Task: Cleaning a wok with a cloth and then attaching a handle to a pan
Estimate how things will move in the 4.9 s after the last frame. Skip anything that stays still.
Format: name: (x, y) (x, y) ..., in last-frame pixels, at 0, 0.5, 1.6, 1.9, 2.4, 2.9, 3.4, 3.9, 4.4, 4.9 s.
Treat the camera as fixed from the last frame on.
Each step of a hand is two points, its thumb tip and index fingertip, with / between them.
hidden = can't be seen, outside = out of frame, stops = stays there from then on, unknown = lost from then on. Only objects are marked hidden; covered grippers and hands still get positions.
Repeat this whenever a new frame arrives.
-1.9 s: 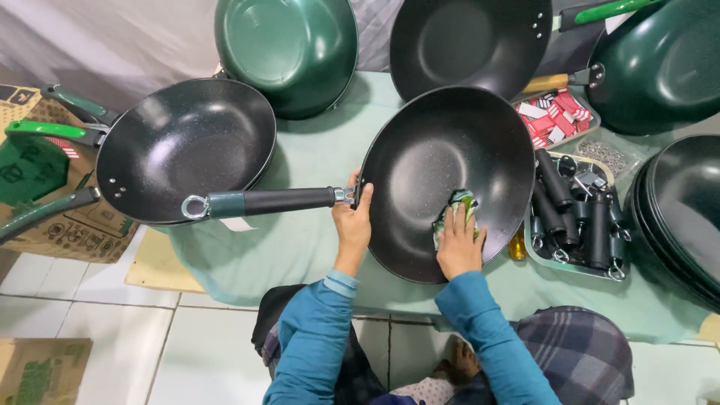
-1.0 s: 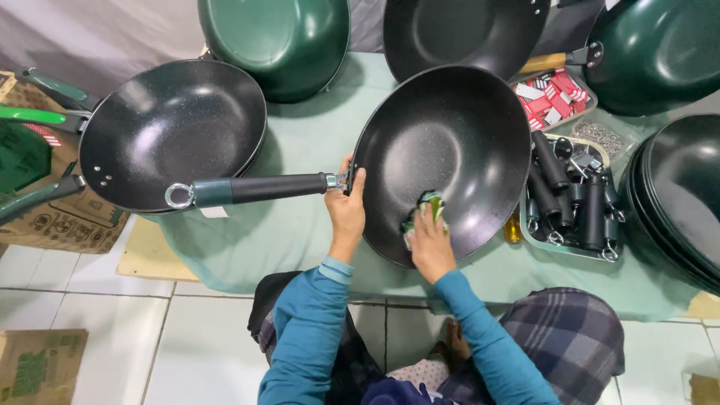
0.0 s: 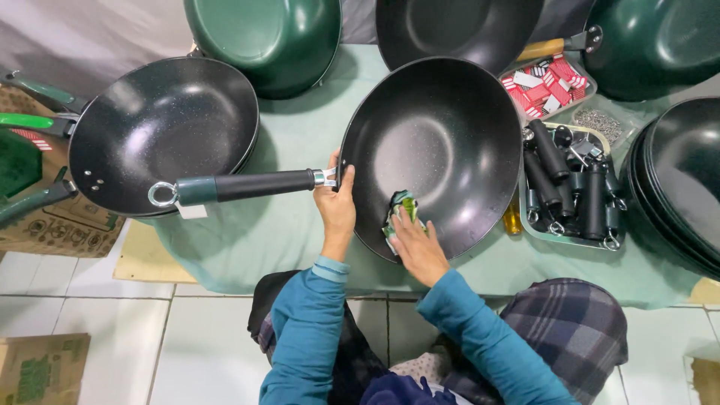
green patterned cloth: (401, 216) (430, 217) (427, 219) (465, 180) (468, 167) (465, 159) (499, 73) (395, 49) (431, 99) (410, 199)
right hand: (392, 241)/(393, 217) (408, 233)/(424, 213) (411, 237)/(420, 218) (448, 199)/(458, 176) (456, 190)/(457, 168) (460, 184)/(452, 163) (486, 103)/(480, 75) (387, 90)/(380, 65) (413, 127)/(420, 97) (420, 190)/(406, 176)

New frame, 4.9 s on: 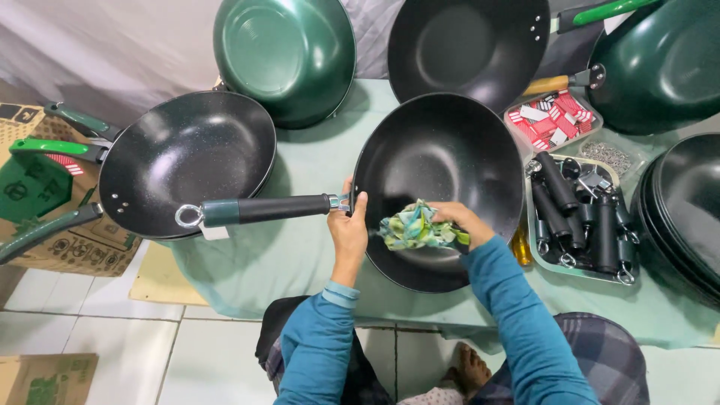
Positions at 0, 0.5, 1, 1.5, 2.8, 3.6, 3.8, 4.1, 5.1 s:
green patterned cloth: (419, 227) (407, 210) (404, 193) (438, 164) (449, 183) (451, 192) (441, 204) (440, 206) (397, 222)
right hand: (428, 219)/(415, 205) (413, 210)/(418, 185) (398, 211)/(406, 182) (441, 168)/(438, 158) (449, 187)/(449, 183) (451, 197)/(453, 188) (436, 213)/(442, 195) (427, 224)/(442, 196) (401, 242)/(396, 227)

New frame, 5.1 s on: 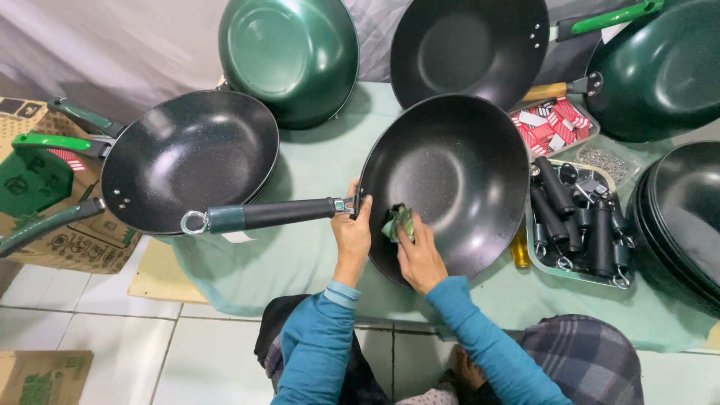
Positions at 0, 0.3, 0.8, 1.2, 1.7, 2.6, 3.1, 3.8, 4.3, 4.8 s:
green patterned cloth: (398, 223) (434, 208) (388, 206) (445, 172) (397, 228) (388, 241) (435, 254) (383, 245) (392, 158) (380, 224)
right hand: (401, 243)/(397, 227) (437, 221)/(434, 215) (398, 218)/(391, 217) (453, 184)/(447, 181) (408, 241)/(393, 236) (391, 248)/(390, 240) (439, 260)/(439, 258) (394, 253)/(378, 243) (399, 166)/(384, 154) (386, 243)/(376, 221)

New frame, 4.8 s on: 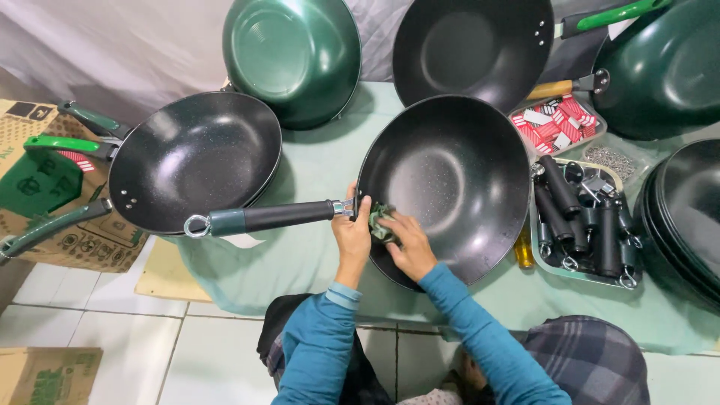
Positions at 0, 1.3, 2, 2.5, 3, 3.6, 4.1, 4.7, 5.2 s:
green patterned cloth: (381, 223) (399, 197) (400, 212) (405, 166) (401, 171) (383, 180) (380, 174) (399, 142) (406, 124)
right hand: (387, 242)/(377, 220) (407, 200)/(403, 196) (405, 232)/(401, 208) (402, 179)/(413, 159) (407, 185)/(410, 164) (380, 195)/(391, 171) (375, 199)/(382, 177) (394, 160)/(404, 134) (408, 146)/(399, 127)

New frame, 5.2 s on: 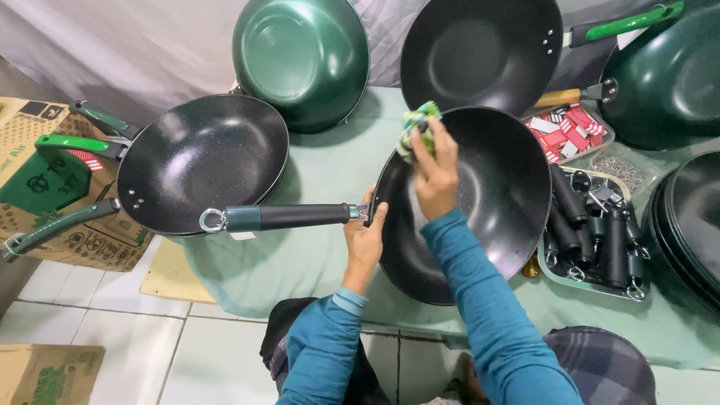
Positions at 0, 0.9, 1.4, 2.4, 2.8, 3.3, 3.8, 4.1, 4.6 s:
black wok with black and teal handle: (462, 206) (463, 205) (463, 204) (466, 201) (469, 200) (466, 198) (466, 198) (461, 195) (453, 194)
green patterned cloth: (417, 129) (517, 136) (494, 174) (456, 255) (497, 194) (507, 218) (480, 256) (498, 235) (435, 262)
right hand: (419, 151)/(410, 132) (519, 149)/(511, 129) (491, 195)/(484, 188) (461, 263)/(445, 252) (491, 208)/(489, 207) (513, 240)/(502, 220) (488, 269)/(475, 252) (496, 243)/(496, 236) (435, 270)/(429, 256)

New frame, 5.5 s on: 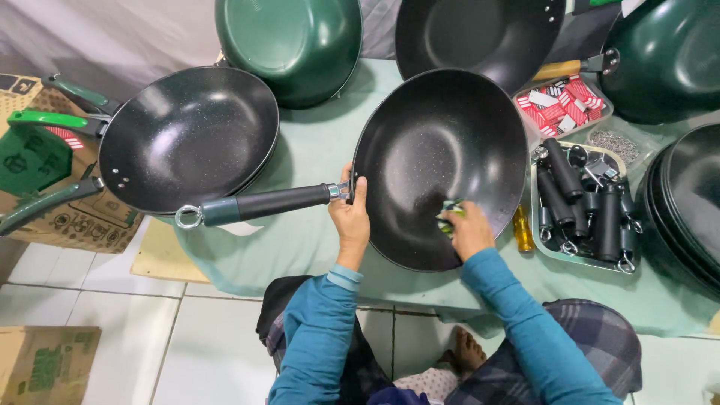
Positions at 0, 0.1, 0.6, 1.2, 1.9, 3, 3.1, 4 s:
green patterned cloth: (450, 216) (452, 212) (366, 184) (391, 189) (371, 184) (376, 154) (391, 124) (402, 94)
left hand: (362, 180)/(351, 166) (366, 179)/(354, 164) (344, 181)/(352, 164) (346, 181)/(355, 165) (347, 183)/(356, 166) (358, 182)/(357, 170) (357, 180)/(358, 166) (368, 188)/(359, 168)
right hand: (452, 224)/(442, 216) (457, 220)/(452, 210) (365, 195)/(368, 177) (399, 205)/(394, 194) (368, 186)/(374, 170) (380, 167)/(360, 158) (388, 134)/(376, 122) (397, 100)/(387, 94)

